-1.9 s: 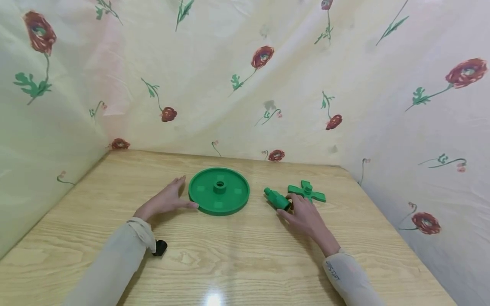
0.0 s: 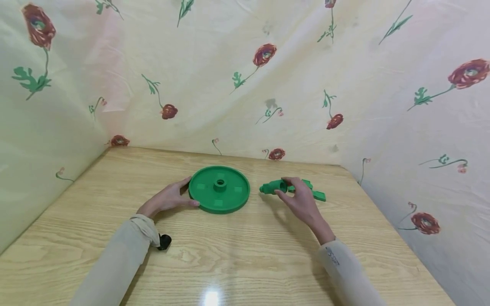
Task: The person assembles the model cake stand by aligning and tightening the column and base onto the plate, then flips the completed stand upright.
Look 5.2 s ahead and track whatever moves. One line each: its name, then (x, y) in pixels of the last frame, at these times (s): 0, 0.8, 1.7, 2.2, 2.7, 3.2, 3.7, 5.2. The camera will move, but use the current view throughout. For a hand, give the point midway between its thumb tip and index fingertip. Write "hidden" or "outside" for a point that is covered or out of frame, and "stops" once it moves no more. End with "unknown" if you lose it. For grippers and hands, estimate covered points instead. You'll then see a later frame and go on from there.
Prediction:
green cylindrical column: (273, 187) (238, 175) (227, 174) (223, 174) stops
right hand: (287, 186) (250, 171) (236, 167) (229, 164) stops

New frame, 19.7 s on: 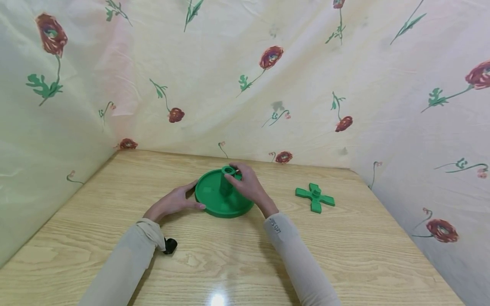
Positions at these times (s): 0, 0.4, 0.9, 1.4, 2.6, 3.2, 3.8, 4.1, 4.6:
right hand: (235, 170) (236, 170) (236, 171) (259, 172) (328, 187) (338, 197) (338, 199) (337, 201) (332, 199)

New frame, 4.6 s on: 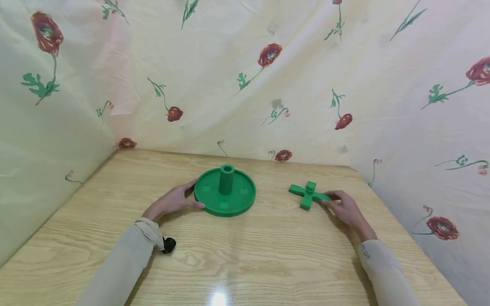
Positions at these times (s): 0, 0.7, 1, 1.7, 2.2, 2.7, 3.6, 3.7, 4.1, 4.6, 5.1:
green cross-shaped base: (309, 194) (293, 182) (283, 181) (270, 176) (260, 173) (252, 162) (246, 155) (244, 155) (238, 155) (228, 162) (227, 165)
right hand: (332, 197) (316, 185) (307, 183) (295, 180) (284, 177) (276, 169) (271, 159) (271, 158) (262, 158) (252, 164) (249, 170)

